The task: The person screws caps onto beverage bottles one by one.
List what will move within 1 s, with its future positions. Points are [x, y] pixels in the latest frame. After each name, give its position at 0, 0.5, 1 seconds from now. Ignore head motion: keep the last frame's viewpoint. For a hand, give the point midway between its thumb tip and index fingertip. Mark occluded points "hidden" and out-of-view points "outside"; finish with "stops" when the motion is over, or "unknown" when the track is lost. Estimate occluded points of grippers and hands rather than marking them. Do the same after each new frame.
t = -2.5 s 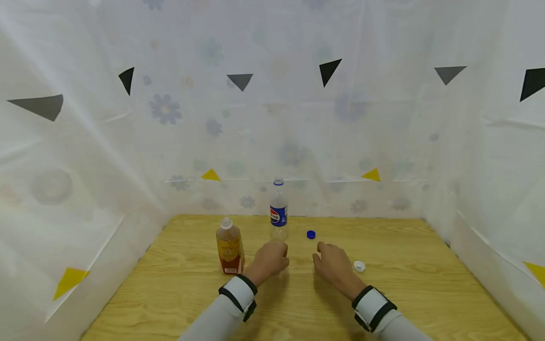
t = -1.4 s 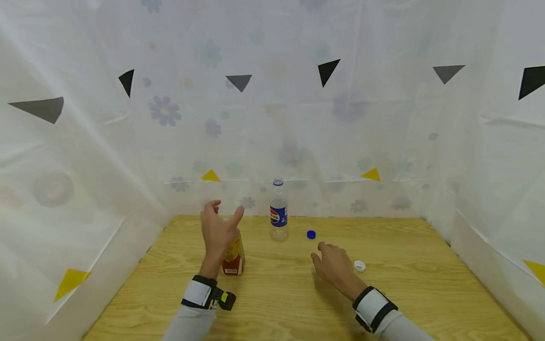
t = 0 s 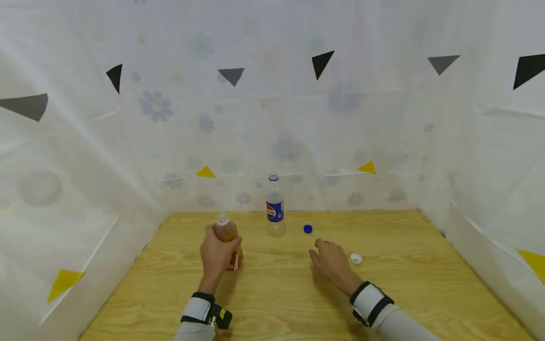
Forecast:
amber tea bottle: [228, 243] [242, 241] [284, 242]
left hand: [231, 230] [248, 228] [290, 232]

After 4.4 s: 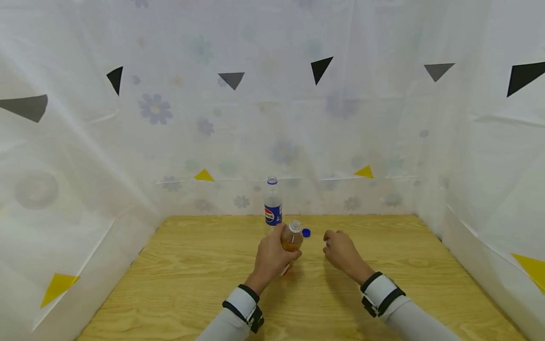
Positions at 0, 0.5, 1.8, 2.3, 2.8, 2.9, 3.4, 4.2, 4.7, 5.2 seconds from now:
right hand: [326, 245] [329, 256] [295, 224] stops

